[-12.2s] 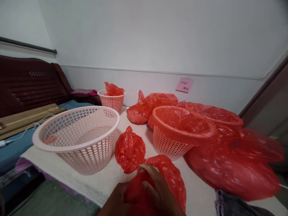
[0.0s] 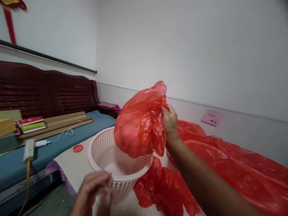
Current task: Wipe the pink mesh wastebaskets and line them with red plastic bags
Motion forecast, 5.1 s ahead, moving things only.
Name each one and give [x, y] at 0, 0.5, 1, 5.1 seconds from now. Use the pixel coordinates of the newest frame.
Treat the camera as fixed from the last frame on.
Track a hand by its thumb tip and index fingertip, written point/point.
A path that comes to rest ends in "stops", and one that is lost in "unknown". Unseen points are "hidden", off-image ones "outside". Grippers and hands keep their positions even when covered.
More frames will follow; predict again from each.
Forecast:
crumpled red plastic bag: [141, 123] [124, 148] [121, 152] [124, 122]
left hand: [108, 181]/[105, 161] [123, 157]/[120, 133] [111, 149]/[112, 144] [116, 164]/[115, 163]
right hand: [162, 107]/[160, 105] [134, 137]/[130, 136] [135, 146]/[133, 142] [151, 151]/[148, 152]

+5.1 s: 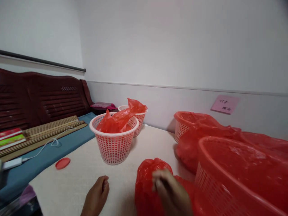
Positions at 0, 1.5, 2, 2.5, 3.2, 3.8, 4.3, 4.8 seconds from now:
large pink mesh wastebasket: [115, 139] [115, 139] [115, 140] [116, 136] [118, 131] stops
crumpled red plastic bag: [116, 122] [116, 122] [117, 124] [118, 120] [119, 114] stops
pink mesh wastebasket: [238, 186] [238, 186] [238, 186] [238, 186] [238, 186] [238, 186] [238, 186] [240, 196]
red plastic liner bag: [248, 168] [248, 168] [248, 168] [248, 168] [248, 168] [248, 168] [248, 168] [222, 162]
right hand: [153, 165]/[149, 165] [143, 119]/[145, 112] [136, 126]/[135, 125] unknown

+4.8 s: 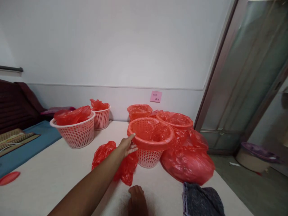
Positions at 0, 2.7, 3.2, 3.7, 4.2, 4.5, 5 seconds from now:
pink mesh wastebasket: [150, 145] [141, 162] [129, 191] [126, 196] [122, 215] outside outside
red plastic liner bag: [151, 132] [142, 157] [130, 184] [127, 185] [127, 184] [131, 192] [133, 191]
left hand: [134, 134]/[136, 137] [116, 170]/[114, 169] [95, 200]/[95, 200] [88, 210]/[90, 206] [81, 191]/[75, 184] [79, 205]/[85, 188] outside

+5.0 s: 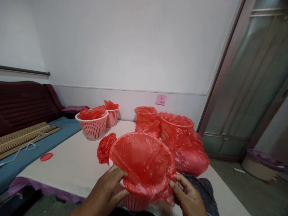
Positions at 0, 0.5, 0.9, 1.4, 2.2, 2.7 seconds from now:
pink mesh wastebasket: [141, 175] [141, 166] [138, 163] [138, 155] [138, 164] [138, 164]
red plastic liner bag: [143, 164] [142, 157] [140, 155] [139, 152] [140, 147] [140, 149]
left hand: [127, 189]/[129, 179] [127, 179]/[128, 168] [123, 178]/[124, 167] [125, 174]/[128, 170] [128, 159]/[131, 152] [127, 162]/[130, 157]
right hand: [168, 178]/[166, 178] [167, 171]/[165, 172] [163, 167]/[163, 169] [161, 161]/[161, 165] [170, 149]/[173, 150] [164, 133]/[165, 133]

